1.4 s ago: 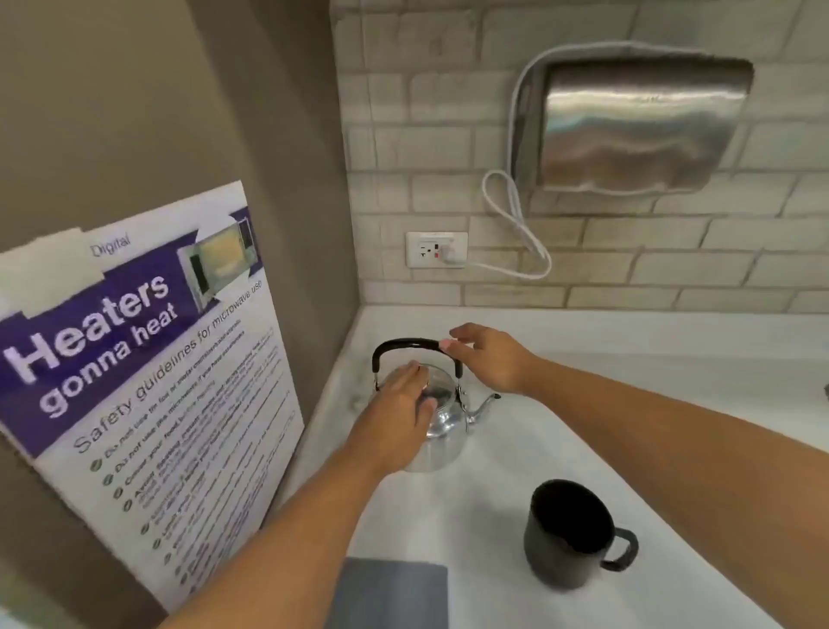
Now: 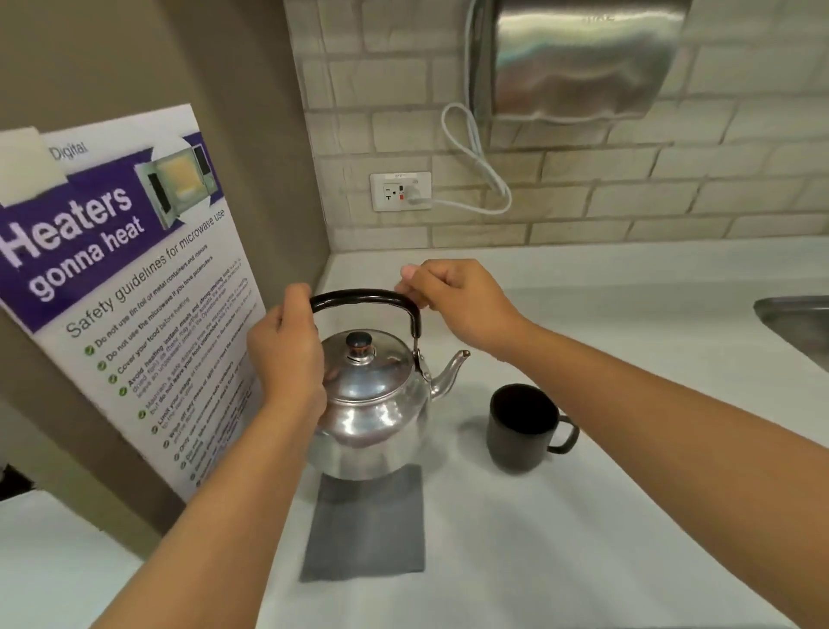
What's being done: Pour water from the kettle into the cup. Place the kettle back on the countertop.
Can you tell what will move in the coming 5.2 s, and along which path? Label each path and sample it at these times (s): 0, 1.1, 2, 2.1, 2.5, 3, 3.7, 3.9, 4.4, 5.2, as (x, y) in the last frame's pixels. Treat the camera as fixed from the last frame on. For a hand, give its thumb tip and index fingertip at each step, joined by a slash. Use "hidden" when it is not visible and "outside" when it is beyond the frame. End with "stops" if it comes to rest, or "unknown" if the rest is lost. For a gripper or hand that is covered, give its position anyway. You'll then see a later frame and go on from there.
silver kettle with black handle: (368, 405) (446, 411) (462, 373) (462, 372) (462, 362) (451, 378) (446, 364) (433, 331) (394, 327) (394, 338)
left hand: (305, 287)/(299, 326) (404, 284)/(389, 321) (462, 251)/(440, 284) (465, 250)/(441, 280) (473, 239)/(456, 274) (443, 259)/(425, 296) (377, 254)/(371, 277) (360, 236)/(355, 262) (352, 265)/(349, 282) (367, 258)/(350, 297)
right hand: (404, 267)/(400, 300) (558, 400)/(577, 419) (557, 400)/(574, 420) (557, 400)/(571, 421) (557, 401)/(568, 420) (557, 402)/(567, 424) (553, 391)/(570, 416) (547, 310)/(561, 341) (408, 256)/(424, 272) (402, 270)/(425, 292)

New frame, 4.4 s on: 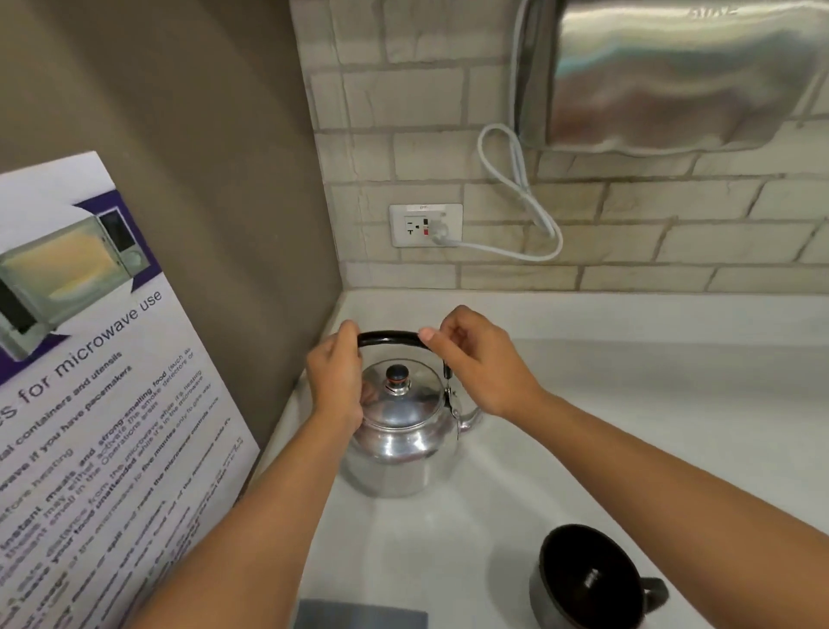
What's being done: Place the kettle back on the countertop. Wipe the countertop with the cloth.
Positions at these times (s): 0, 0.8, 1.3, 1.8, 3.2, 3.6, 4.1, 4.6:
gray cloth: (361, 617) (361, 617) (361, 617) (361, 617) outside outside (700, 530) (559, 445)
left hand: (355, 330)/(349, 354) (376, 313)/(354, 359) (392, 334)/(360, 368) (375, 336)/(357, 368) outside/(448, 609) outside (503, 613)/(470, 556) (508, 611)/(471, 549)
right hand: (423, 330)/(444, 347) (419, 331)/(446, 359) (422, 351)/(434, 372) (449, 352)/(454, 362) outside outside (707, 548)/(684, 504) (561, 475)/(542, 438)

